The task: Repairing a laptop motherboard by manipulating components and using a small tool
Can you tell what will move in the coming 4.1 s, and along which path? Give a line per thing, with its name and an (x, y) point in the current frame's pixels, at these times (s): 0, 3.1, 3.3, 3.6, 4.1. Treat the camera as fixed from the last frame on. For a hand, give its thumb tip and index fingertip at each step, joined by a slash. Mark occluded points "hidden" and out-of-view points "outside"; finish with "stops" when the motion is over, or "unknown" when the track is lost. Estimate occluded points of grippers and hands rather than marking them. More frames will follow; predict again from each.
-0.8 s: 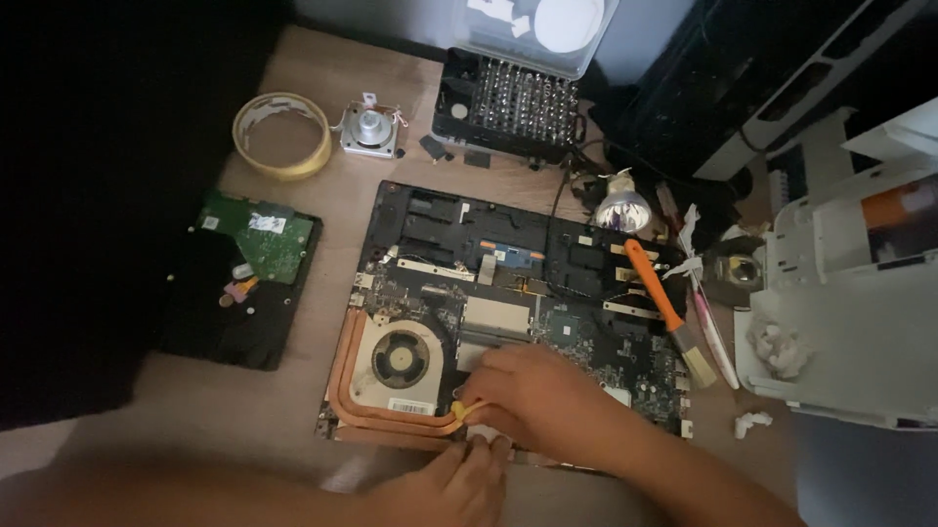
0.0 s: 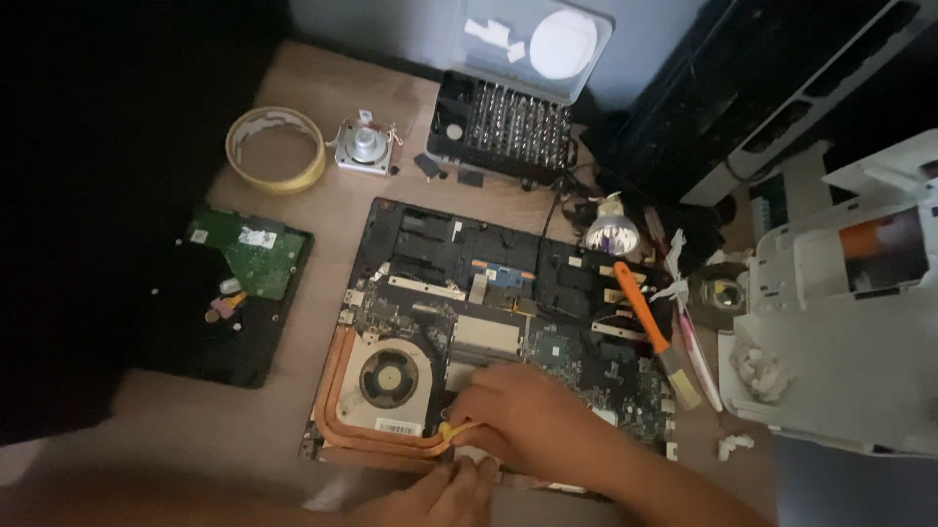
small yellow cleaning pad: (447, 432) hidden hidden hidden (331, 298)
right hand: (451, 435)/(455, 431) (328, 397)/(327, 383) (326, 357)/(340, 346) (327, 327)/(347, 324) (336, 288)/(352, 295)

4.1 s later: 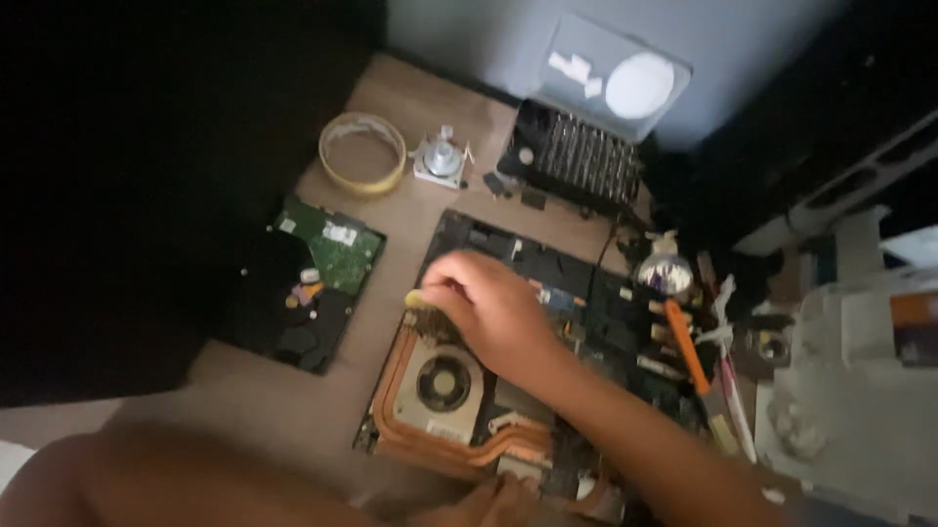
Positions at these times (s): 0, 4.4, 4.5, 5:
small yellow cleaning pad: (415, 299) (467, 418) (476, 419) (560, 382)
left hand: (514, 520)/(528, 493) (501, 489)/(506, 484) (511, 487)/(507, 478) (533, 523)/(537, 495)
right hand: (426, 290)/(430, 297) (479, 452)/(471, 450) (489, 455)/(478, 449) (582, 398)/(564, 383)

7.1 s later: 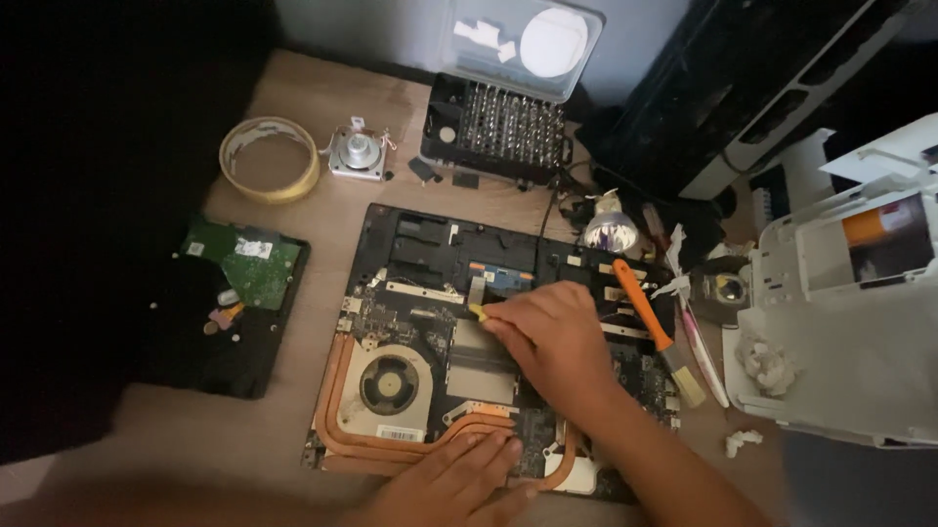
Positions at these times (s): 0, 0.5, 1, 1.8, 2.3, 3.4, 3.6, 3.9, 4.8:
small yellow cleaning pad: (478, 310) (481, 338) (475, 315) (517, 327) (464, 343) (491, 334) (481, 341) (520, 341) (514, 339)
right hand: (487, 324)/(483, 312) (525, 351)/(488, 340) (494, 343)/(472, 321) (529, 342)/(523, 343) (494, 357)/(468, 341) (512, 350)/(483, 332) (504, 363)/(477, 346) (545, 354)/(516, 332) (531, 347)/(512, 325)

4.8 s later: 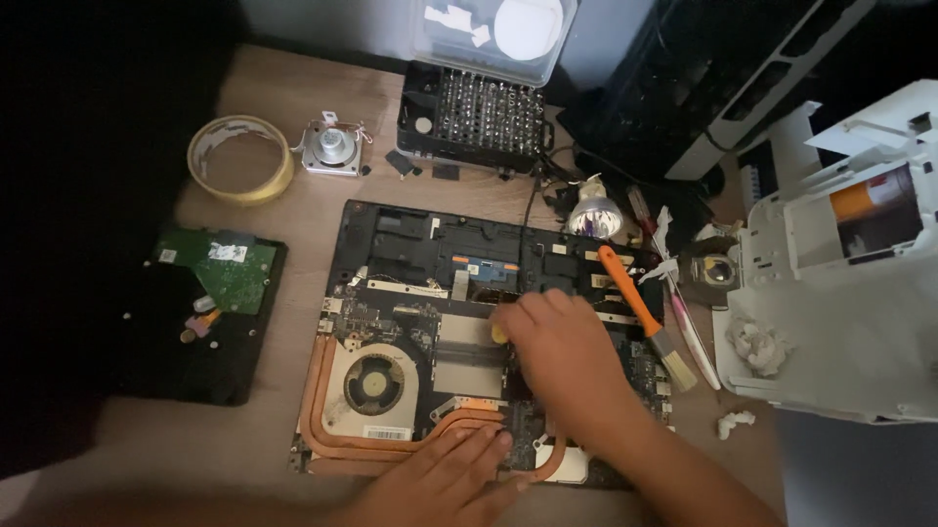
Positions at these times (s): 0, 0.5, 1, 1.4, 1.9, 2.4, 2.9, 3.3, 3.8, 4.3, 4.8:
small yellow cleaning pad: (498, 334) (503, 295) (453, 330) (458, 329) (474, 331) (484, 335) (451, 364) (468, 367) (449, 379) (473, 391) (486, 399)
left hand: outside/(524, 480) outside/(525, 479) outside/(527, 477) outside/(528, 478) (506, 525)/(530, 469) (494, 505)/(529, 475) outside/(536, 471) (509, 517)/(539, 469) (490, 502)/(524, 473) outside/(521, 505) outside/(509, 521)
right hand: (516, 341)/(496, 319) (528, 305)/(499, 282) (467, 340)/(465, 333) (490, 345)/(450, 324) (482, 347)/(480, 334) (502, 354)/(499, 350) (475, 394)/(455, 378) (488, 397)/(484, 390) (467, 403)/(458, 399) (497, 404)/(481, 384) (514, 413)/(512, 414)

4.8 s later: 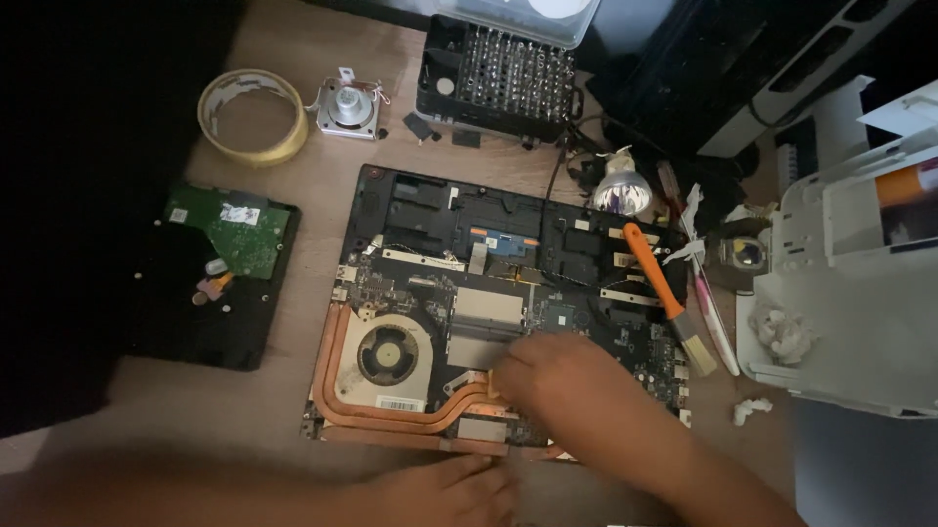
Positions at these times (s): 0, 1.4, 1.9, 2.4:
small yellow cleaning pad: (492, 385) (339, 321) (307, 322) (316, 335)
left hand: (497, 522)/(511, 505) (513, 494)/(548, 444) unknown
right hand: (521, 401)/(520, 401) (380, 321)/(331, 301) (334, 349)/(317, 346) (343, 328)/(328, 327)

